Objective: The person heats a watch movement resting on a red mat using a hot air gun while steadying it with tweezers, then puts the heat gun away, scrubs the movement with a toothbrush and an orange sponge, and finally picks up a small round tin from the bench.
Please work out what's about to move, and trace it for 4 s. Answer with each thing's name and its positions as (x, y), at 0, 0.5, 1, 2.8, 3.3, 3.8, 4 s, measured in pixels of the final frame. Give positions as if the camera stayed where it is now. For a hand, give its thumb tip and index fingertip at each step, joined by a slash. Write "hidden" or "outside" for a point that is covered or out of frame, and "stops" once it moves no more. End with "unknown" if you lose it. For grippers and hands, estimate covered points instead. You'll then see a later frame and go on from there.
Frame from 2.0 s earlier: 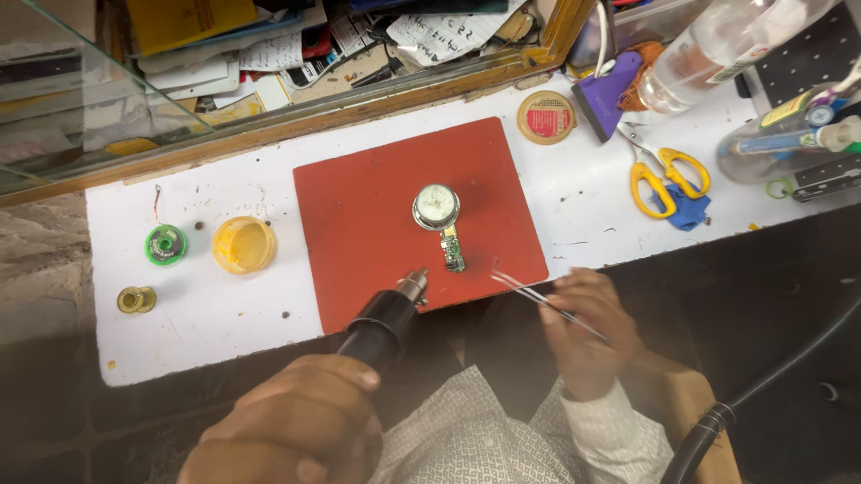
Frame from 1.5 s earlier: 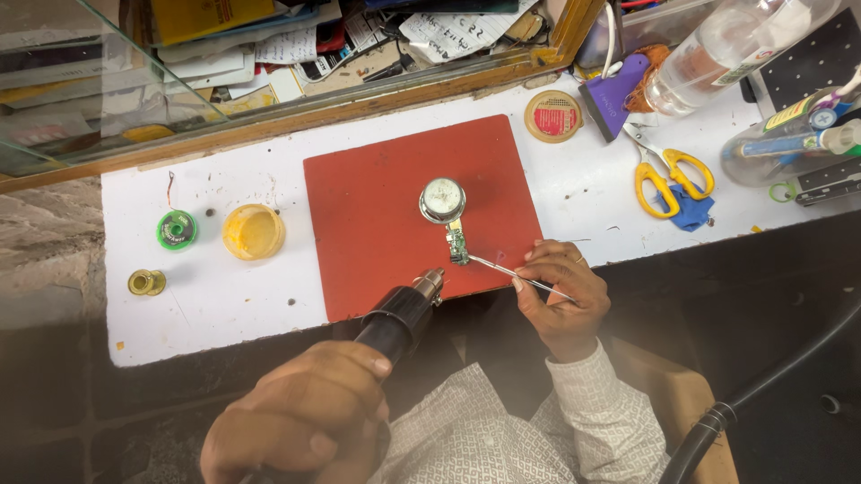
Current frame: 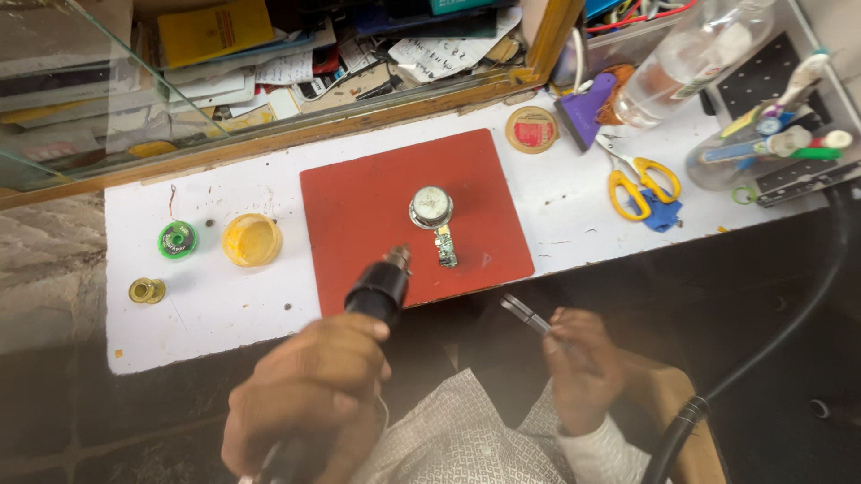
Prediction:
black hot air gun: (375, 298) (326, 159) (587, 274) hidden outside outside outside
metal tweezers: (541, 324) (678, 424) outside hidden outside outside outside
left hand: (381, 393)/(332, 392) (462, 239)/(418, 188) (679, 330)/(680, 323) (404, 361)/(390, 339) (406, 350)/(383, 326) (405, 350)/(385, 328) (404, 348)/(393, 326)
right hand: (547, 338)/(556, 329) outside outside outside outside outside outside

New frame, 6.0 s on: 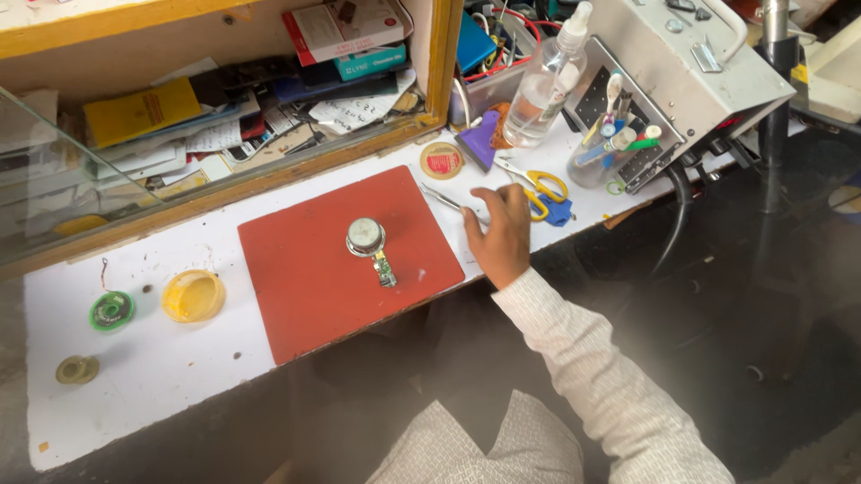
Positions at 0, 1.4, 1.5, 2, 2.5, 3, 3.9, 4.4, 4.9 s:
left hand: (334, 464)/(307, 475) (387, 391)/(376, 388) (388, 392)/(377, 389) (421, 430)/(419, 418) (412, 409)/(405, 406) (400, 373)/(390, 371) (403, 372)/(390, 364) (400, 379)/(391, 371) (396, 383)/(390, 382)
right hand: (465, 213)/(475, 196) (614, 191)/(618, 189) (614, 191)/(619, 189) (427, 428)/(430, 427) (514, 407)/(484, 369) (806, 123)/outside (733, 66)/(743, 62) (682, 155)/(678, 148) (579, 353)/(583, 351)

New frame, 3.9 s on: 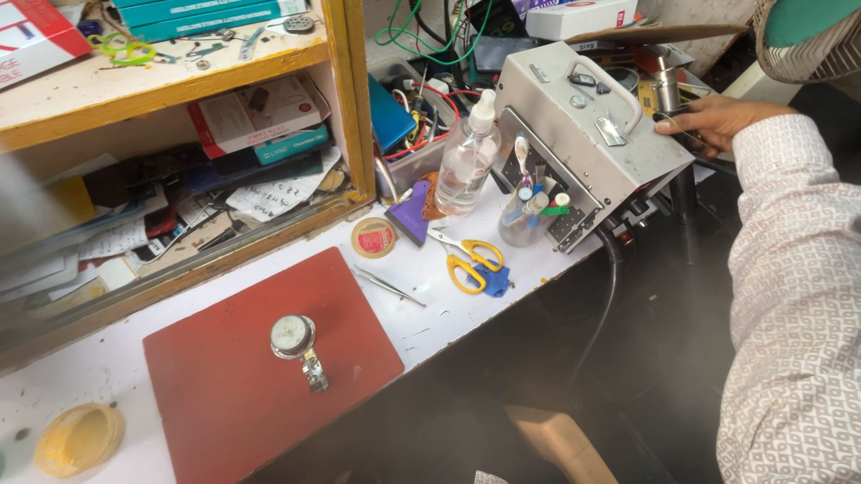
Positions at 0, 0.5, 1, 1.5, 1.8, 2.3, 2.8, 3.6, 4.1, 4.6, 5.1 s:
left hand: (354, 460)/(340, 451) (351, 470)/(342, 461) (345, 479)/(339, 477) (346, 477)/(334, 480) (350, 476)/(337, 476) (348, 480)/(335, 476) (351, 481)/(338, 481) (353, 479)/(339, 483) (354, 481)/outside (351, 477)/(337, 481) outside
right hand: (634, 131)/(644, 124) (604, 211)/(601, 202) (539, 409)/(544, 405) (455, 475)/(445, 446) (444, 460)/(438, 442) (437, 467)/(434, 443) (400, 435)/(387, 425) (373, 386)/(353, 384) (374, 387)/(353, 385) (400, 360)/(395, 351) (416, 445)/(429, 440)

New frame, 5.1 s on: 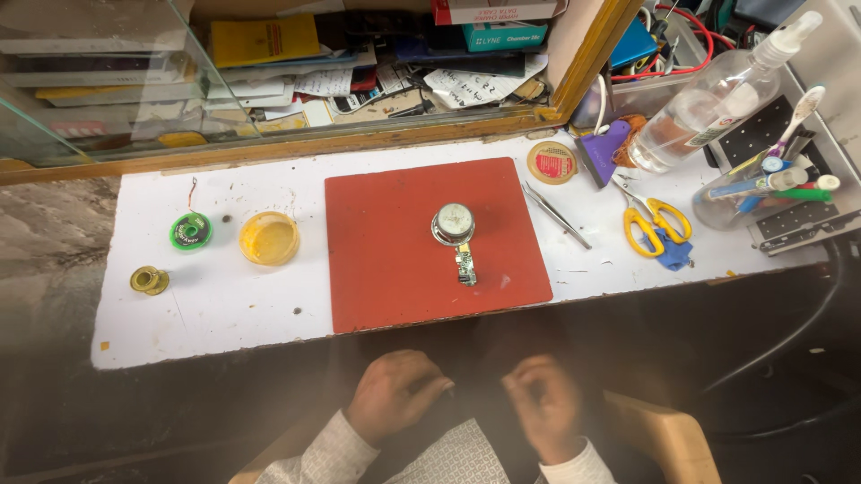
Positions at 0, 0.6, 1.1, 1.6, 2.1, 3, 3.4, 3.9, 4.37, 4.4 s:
metal tweezers: (557, 216) (557, 216) (557, 216) (557, 216) (557, 216) (557, 216) (551, 205) (492, 199) (526, 190) (529, 192)
round metal weight: (453, 223) (449, 220) (383, 189) (262, 166) (245, 183) stops
left hand: (448, 384)/(439, 386) (469, 238)/(430, 201) (404, 194)/(371, 186) (287, 173)/(250, 167) (263, 174)/(220, 158) (390, 257)/(379, 261) (397, 257)/(381, 264) stops
right hand: (510, 378)/(526, 378) (468, 382)/(472, 368) (466, 380)/(470, 365) (463, 380)/(467, 363) (464, 381)/(467, 364) (577, 257)/(587, 240) (553, 213)/(558, 209) (493, 209)/(505, 207) (523, 199)/(532, 201) (527, 199)/(535, 201)

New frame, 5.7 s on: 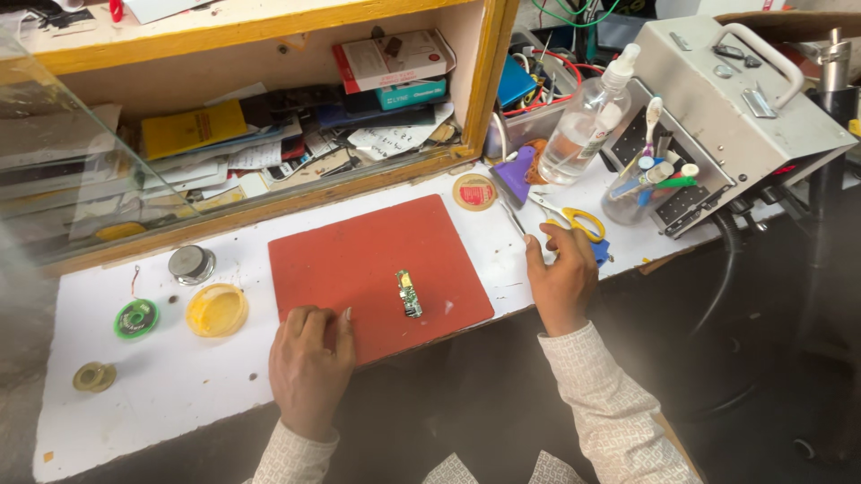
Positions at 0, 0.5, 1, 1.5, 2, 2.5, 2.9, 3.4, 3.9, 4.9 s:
white and purple toothbrush: (648, 144) (649, 136) (734, 53) (483, 247) (470, 467) (498, 330) (451, 320) (447, 312) stops
left hand: (346, 313)/(332, 321) (346, 312)/(333, 319) (348, 311)/(333, 320) (349, 311)/(336, 320) (352, 315)/(337, 321) (406, 326)/(399, 312) (410, 331)/(407, 309) stops
right hand: (530, 241)/(542, 230) (650, 134)/(676, 113) (753, 53)/(759, 15) (473, 244)/(458, 221) (463, 418)/(452, 403) (523, 384)/(508, 343) (480, 354)/(461, 316) (477, 344)/(455, 309) (478, 340)/(459, 312) (487, 338)/(467, 312)

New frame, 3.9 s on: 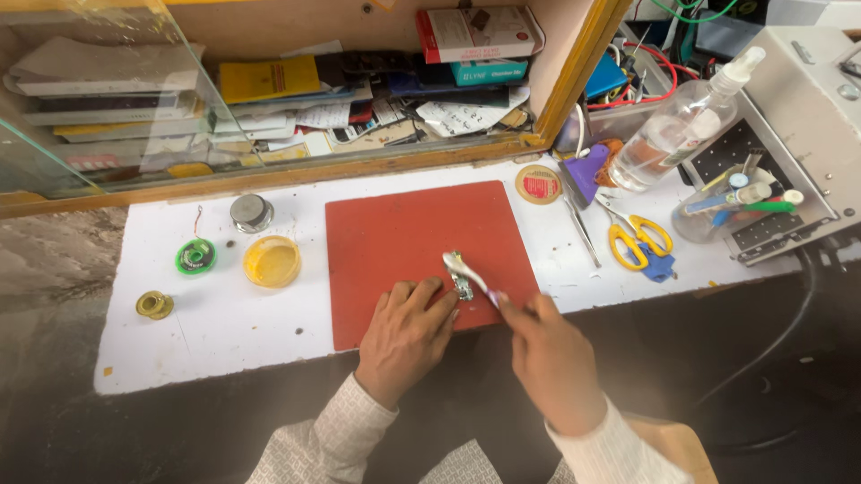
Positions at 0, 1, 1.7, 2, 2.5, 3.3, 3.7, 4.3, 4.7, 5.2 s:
white and purple toothbrush: (492, 296) (495, 301) (672, 262) (604, 181) (610, 155) (582, 200) stops
orange cloth: (609, 161) (609, 161) (609, 161) (609, 161) (635, 154) (639, 117) (468, 232) (458, 230) (459, 225) (455, 217)
right hand: (517, 333)/(501, 302) (527, 332)/(510, 303) (654, 276)/(669, 262) (609, 198)/(619, 184) (611, 164)/(618, 156) (627, 175)/(637, 148) (477, 284)/(468, 264) (466, 275)/(466, 267) (461, 271)/(461, 256) (457, 247)/(457, 241)

